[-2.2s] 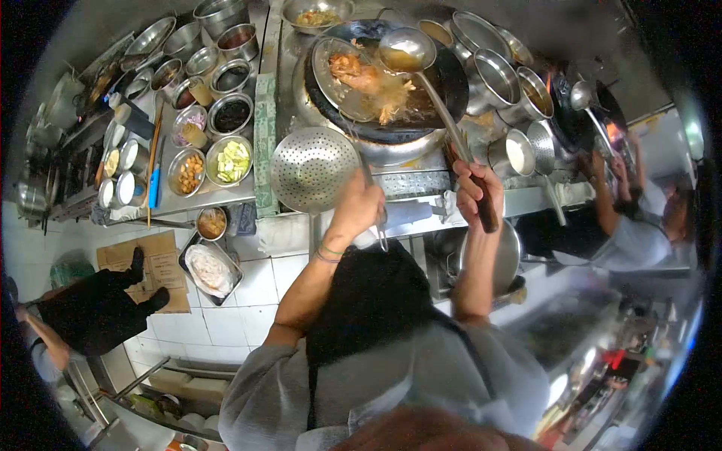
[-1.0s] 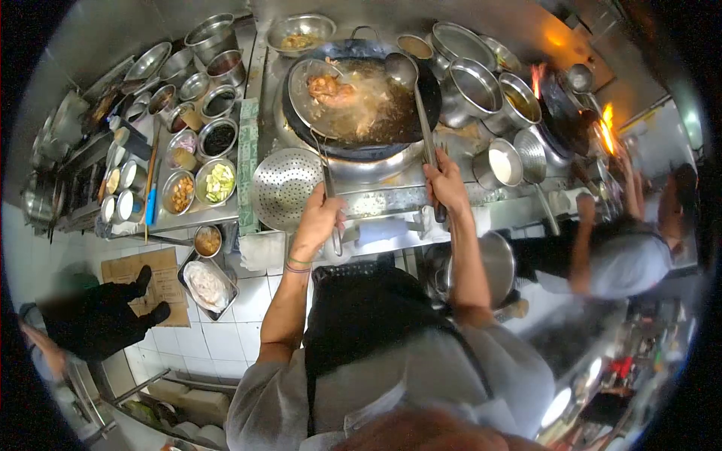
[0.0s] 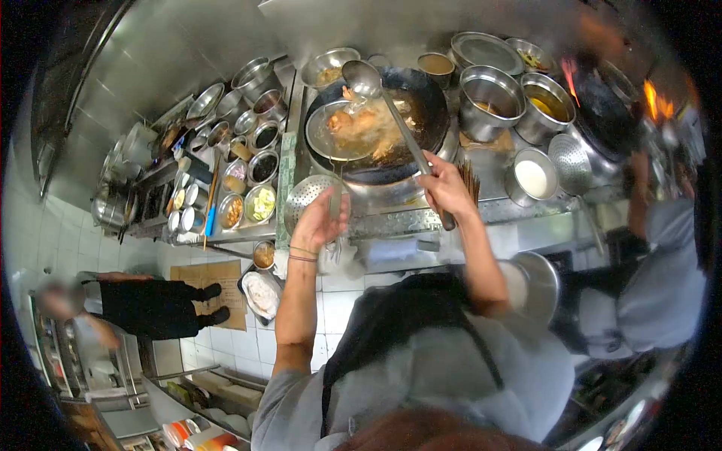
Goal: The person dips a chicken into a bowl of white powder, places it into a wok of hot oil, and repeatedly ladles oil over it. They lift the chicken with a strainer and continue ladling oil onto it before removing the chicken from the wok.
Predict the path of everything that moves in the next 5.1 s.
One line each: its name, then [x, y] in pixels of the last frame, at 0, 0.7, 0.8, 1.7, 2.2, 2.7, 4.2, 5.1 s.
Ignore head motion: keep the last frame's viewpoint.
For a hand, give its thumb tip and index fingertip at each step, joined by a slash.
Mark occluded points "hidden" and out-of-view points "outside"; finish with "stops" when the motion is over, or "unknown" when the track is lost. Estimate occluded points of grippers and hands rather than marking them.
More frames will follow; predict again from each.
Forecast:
steel ladle with wooden handle: [362, 78] [448, 155] [453, 152] [423, 131] [403, 135] [408, 127] [349, 125] [366, 128]
fine mesh strainer: [341, 131] [352, 150] [354, 149] [335, 124] [332, 144] [348, 153] [301, 160] [301, 157]
browned chicken piece: [349, 122] [366, 141] [367, 142] [346, 117] [341, 135] [357, 149] [303, 154] [304, 150]
left hand: [332, 189]/[347, 196] [318, 193]/[329, 193] [313, 188]/[326, 189] [302, 176]/[316, 175] [306, 197]/[320, 196] [309, 167]/[328, 169] [334, 204]/[344, 211] [348, 219]/[351, 215]
right hand: [421, 178]/[418, 155] [429, 187]/[431, 189] [427, 190]/[430, 192] [455, 238]/[457, 211] [437, 188]/[436, 196] [448, 186]/[447, 193] [425, 201]/[420, 196] [415, 221]/[416, 203]

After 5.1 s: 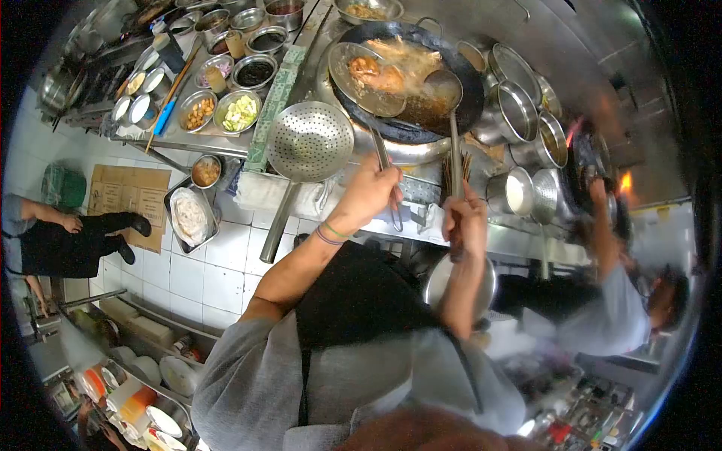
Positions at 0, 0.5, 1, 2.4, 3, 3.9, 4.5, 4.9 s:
steel ladle with wooden handle: [442, 89] [442, 53] [477, 91] [435, 97] [382, 37] [420, 68] [399, 23] [433, 82]
fine mesh strainer: [367, 80] [380, 71] [400, 76] [347, 76] [350, 76] [362, 67] [367, 71] [361, 68]
browned chicken piece: [376, 74] [388, 69] [411, 73] [350, 69] [357, 71] [373, 65] [380, 69] [373, 65]
left hand: [396, 172]/[397, 168] [401, 176]/[398, 173] [404, 178]/[401, 175] [378, 169]/[381, 161] [378, 149]/[375, 156] [360, 165]/[363, 157] stops
right hand: [454, 199]/[454, 182] [464, 185]/[461, 160] [451, 201]/[463, 177] [463, 197]/[460, 196] [420, 158]/[422, 135] [469, 174]/[460, 179] [426, 151]/[425, 123] [431, 196]/[441, 176]

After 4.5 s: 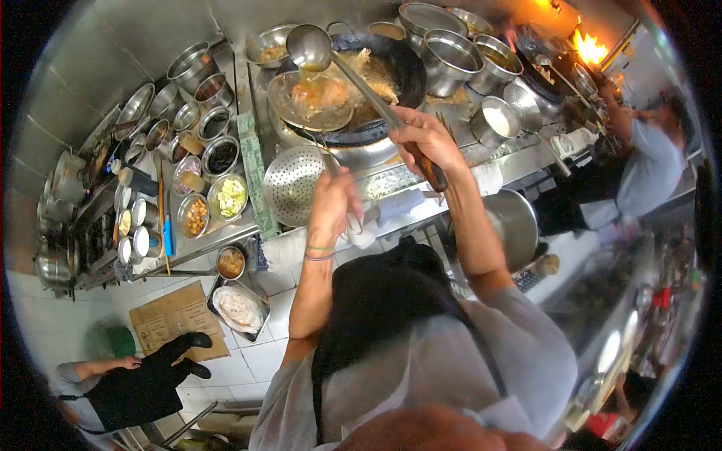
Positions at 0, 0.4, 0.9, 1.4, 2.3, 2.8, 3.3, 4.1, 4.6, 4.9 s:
steel ladle with wooden handle: [309, 47] [367, 76] [360, 76] [314, 41] [362, 58] [314, 43] [387, 72] [340, 38] [400, 56] [412, 46]
fine mesh strainer: [310, 100] [305, 101] [305, 103] [307, 105] [304, 104] [308, 104] [306, 99] [310, 97] [336, 71] [368, 69]
browned chicken piece: [319, 92] [312, 93] [311, 95] [316, 95] [311, 96] [318, 96] [315, 92] [319, 91] [347, 66] [379, 71]
left hand: [347, 175]/[348, 170] [352, 178]/[351, 172] [346, 176]/[348, 170] [342, 176]/[344, 170] [345, 178]/[347, 170] [347, 179]/[348, 171] [355, 185]/[353, 174] [350, 179]/[349, 171] [336, 128]/[339, 128] [334, 58]/[345, 74]
right hand: [397, 134]/[383, 112] [426, 168]/[424, 147] [450, 139]/[447, 145] [403, 139]/[391, 118] [440, 125]/[436, 131] [406, 138]/[394, 114] [439, 134]/[438, 137] [416, 138]/[408, 116] [441, 129]/[435, 122] [470, 119]/[461, 112]

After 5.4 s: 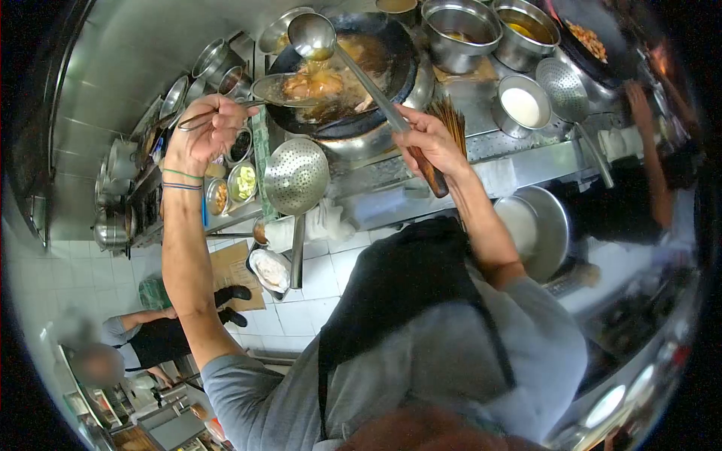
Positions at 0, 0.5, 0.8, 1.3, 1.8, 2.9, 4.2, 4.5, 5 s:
steel ladle with wooden handle: [311, 36] [363, 49] [324, 52] [324, 42] [318, 66] [305, 64] [279, 53] [282, 81] [256, 46]
fine mesh strainer: [293, 89] [288, 97] [287, 100] [262, 117] [264, 117] [273, 110] [259, 99] [257, 103] [252, 98]
browned chicken piece: [311, 86] [301, 92] [302, 95] [273, 116] [269, 112] [272, 101] [263, 84] [266, 100] [262, 102]
left hand: [225, 101]/[253, 106] [225, 124]/[250, 127] [225, 126]/[249, 129] [225, 152]/[239, 156] [303, 179]/[303, 180] [318, 172]/[321, 164] [298, 183]/[309, 181] [298, 179]/[310, 176] [283, 183]/[295, 181]
right hand: [403, 137]/[391, 108] [423, 126]/[420, 120] [415, 129]/[399, 115] [402, 151]/[401, 117] [419, 141]/[405, 124] [402, 138]/[394, 127] [391, 135]/[390, 111] [389, 167]/[387, 149] [361, 144]/[359, 134]

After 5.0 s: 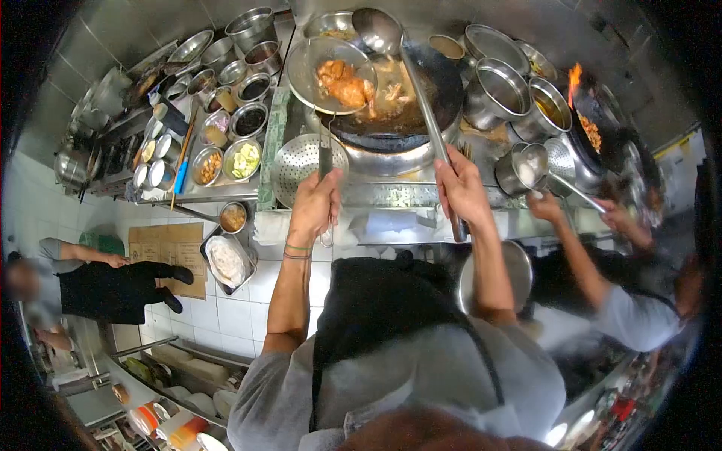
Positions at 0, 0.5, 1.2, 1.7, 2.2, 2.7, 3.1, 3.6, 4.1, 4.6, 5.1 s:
steel ladle with wooden handle: [378, 32] [409, 88] [442, 68] [440, 60] [377, 39] [395, 67] [411, 88] [371, 61] [407, 50] [415, 62] [434, 86]
fine mesh strainer: [332, 76] [363, 78] outside outside [358, 52] [335, 75] [340, 80] [340, 80] [340, 80] [351, 80] [327, 76]
browned chicken piece: [345, 85] [400, 86] [432, 71] [432, 61] [371, 57] [353, 78] [356, 80] [356, 80] [356, 80] [368, 82] [347, 81]
left hand: [334, 172]/[343, 175] [354, 168]/[360, 169] [297, 35]/[294, 26] [300, 39]/[300, 46] [339, 121]/[346, 116] [328, 146]/[328, 148] [289, 192]/[280, 182] [374, 273]/[374, 269] [357, 261]/[360, 255] [340, 146]/[347, 157] [342, 172]/[346, 174]
right hand: [437, 164]/[431, 154] [470, 173]/[451, 169] [490, 185]/[472, 176] [484, 164]/[470, 157] [429, 164]/[436, 143] [443, 182]/[440, 166] [462, 192]/[457, 185] [430, 155]/[424, 146] [458, 157]/[459, 132] [455, 186]/[461, 161] [449, 183]/[446, 177]

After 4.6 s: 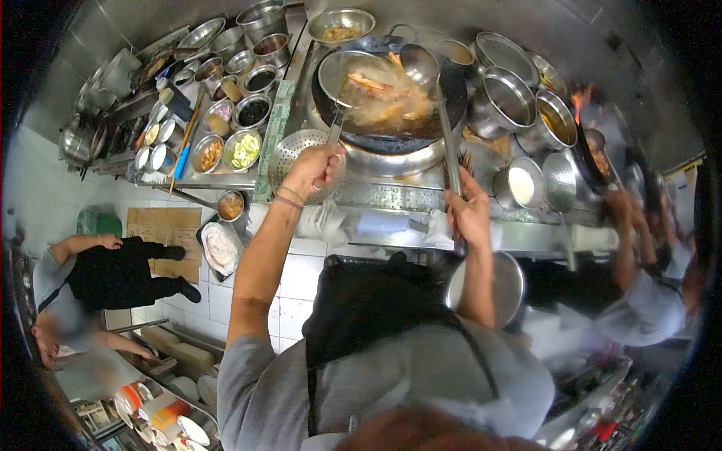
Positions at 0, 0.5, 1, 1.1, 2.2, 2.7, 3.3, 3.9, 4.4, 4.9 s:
steel ladle with wooden handle: [419, 65] [434, 92] [399, 64] [393, 59] [397, 60] [383, 67] [389, 62] [369, 49] [382, 72] [367, 67]
fine mesh strainer: [353, 79] [329, 74] [351, 81] [353, 80] [327, 71] [331, 79] [352, 86] [345, 79] [328, 83] [329, 82]
browned chicken piece: [370, 82] [349, 80] [371, 90] [371, 90] [345, 78] [347, 85] [367, 96] [361, 89] [343, 87] [342, 85]
left hand: [337, 145]/[343, 156] [337, 171]/[341, 173] [345, 174]/[349, 176] [345, 174]/[349, 176] [334, 161]/[337, 167] [337, 162]/[340, 167] [341, 166]/[345, 168] [346, 171]/[350, 175] [356, 179]/[359, 186] [355, 178]/[359, 183]
right hand: [448, 194]/[457, 169] [442, 191]/[439, 184] [419, 159]/[415, 153] [415, 164]/[408, 148] [412, 131]/[411, 132] [425, 111]/[430, 119] [422, 131]/[424, 140] [409, 141]/[404, 119] [420, 127]/[419, 131] [433, 136]/[431, 144]

